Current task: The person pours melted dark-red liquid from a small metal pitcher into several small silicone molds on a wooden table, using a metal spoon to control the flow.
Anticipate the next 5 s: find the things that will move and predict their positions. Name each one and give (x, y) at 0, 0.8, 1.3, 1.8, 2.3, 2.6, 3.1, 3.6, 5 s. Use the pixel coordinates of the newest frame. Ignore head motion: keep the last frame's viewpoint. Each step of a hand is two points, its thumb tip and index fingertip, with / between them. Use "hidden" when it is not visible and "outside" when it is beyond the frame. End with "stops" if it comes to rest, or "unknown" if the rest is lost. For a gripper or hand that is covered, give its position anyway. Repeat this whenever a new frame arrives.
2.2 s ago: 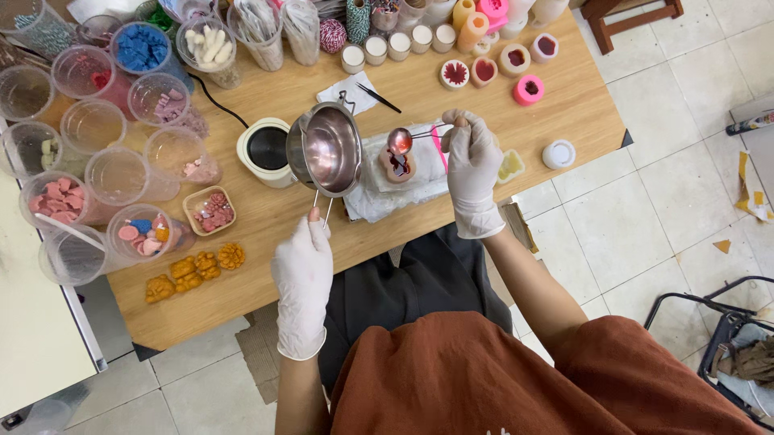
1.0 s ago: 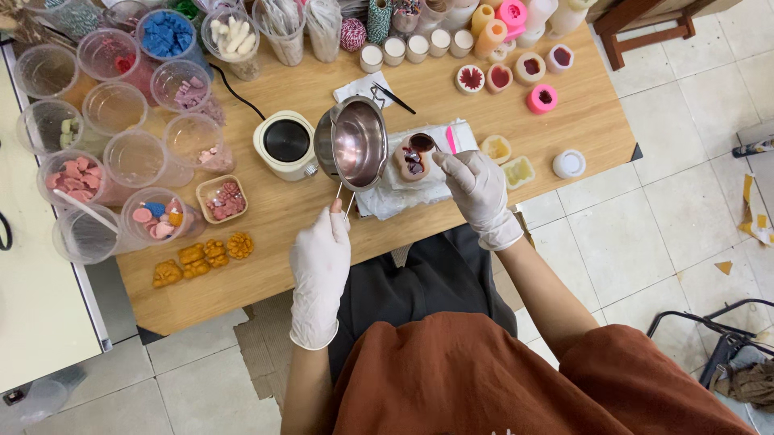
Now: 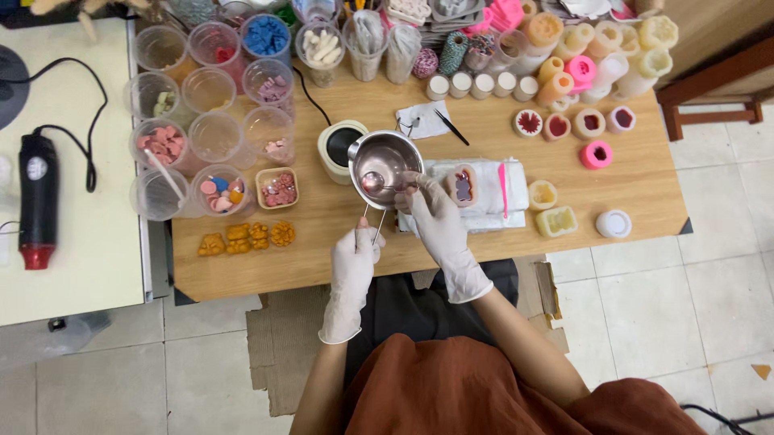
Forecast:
small steel pitcher with wire handle: (386, 169) (341, 141) (339, 127) (350, 137) stops
metal spoon: (386, 185) (358, 137) stops
beige oblong silicone mold with red filling: (462, 186) (462, 186) (462, 186) (462, 186) (462, 186) (462, 186) (462, 186) (472, 193) (589, 153)
left hand: (365, 219)/(382, 242) (338, 186)/(356, 192) (339, 182)/(322, 189) (392, 205)/(348, 177) (437, 222)/(390, 165) (439, 234)/(396, 187) (418, 245)/(393, 205) (416, 249)/(410, 208) (431, 253)/(430, 213)
right hand: (413, 191)/(406, 176) (412, 229)/(405, 201) (427, 178)/(423, 153) unknown

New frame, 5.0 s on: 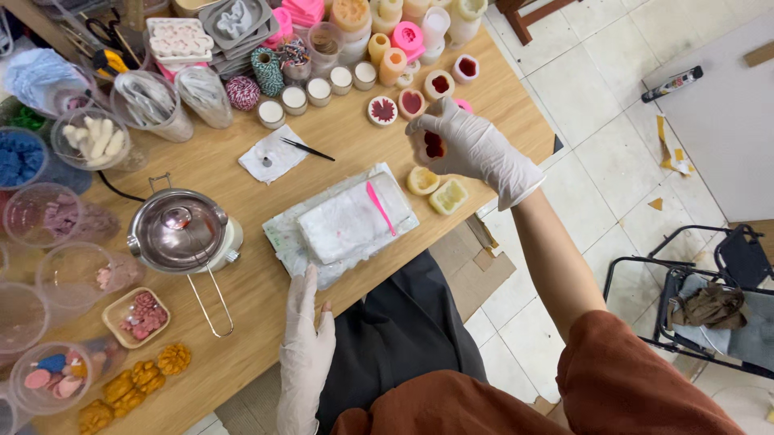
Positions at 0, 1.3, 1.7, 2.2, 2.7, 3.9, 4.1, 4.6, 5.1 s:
beige oblong silicone mold with red filling: (432, 144) (489, 97) (477, 97) (481, 83) stops
left hand: (329, 306)/(308, 267) (298, 310)/(284, 274) (294, 310)/(285, 275) (291, 323)/(261, 289) (298, 316)/(254, 281) (302, 340)/(268, 320) (257, 344)/(217, 330) (130, 383)/(77, 380) outside
right hand: (425, 160)/(411, 134) (484, 100)/(477, 92) (484, 101)/(466, 90) (520, 88)/(494, 64) (571, 193)/(567, 177) (544, 187)/(537, 179) (510, 178)/(499, 173) (240, 165)/(238, 162) (9, 201)/(21, 188)

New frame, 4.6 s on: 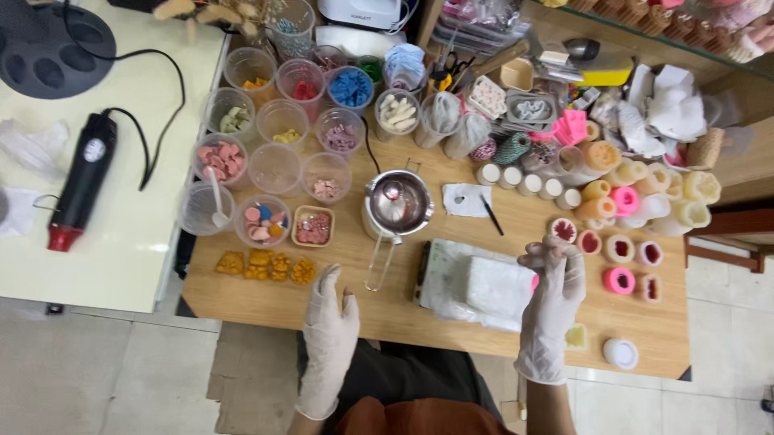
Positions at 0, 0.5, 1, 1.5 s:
left hand: (350, 293)/(336, 267) (234, 222)/(220, 196) (236, 176)/(221, 135) (224, 177)/(211, 155)
right hand: (559, 250)/(549, 243) (456, 179)/(455, 173) (244, 150)/(238, 134) (250, 154)/(247, 138)

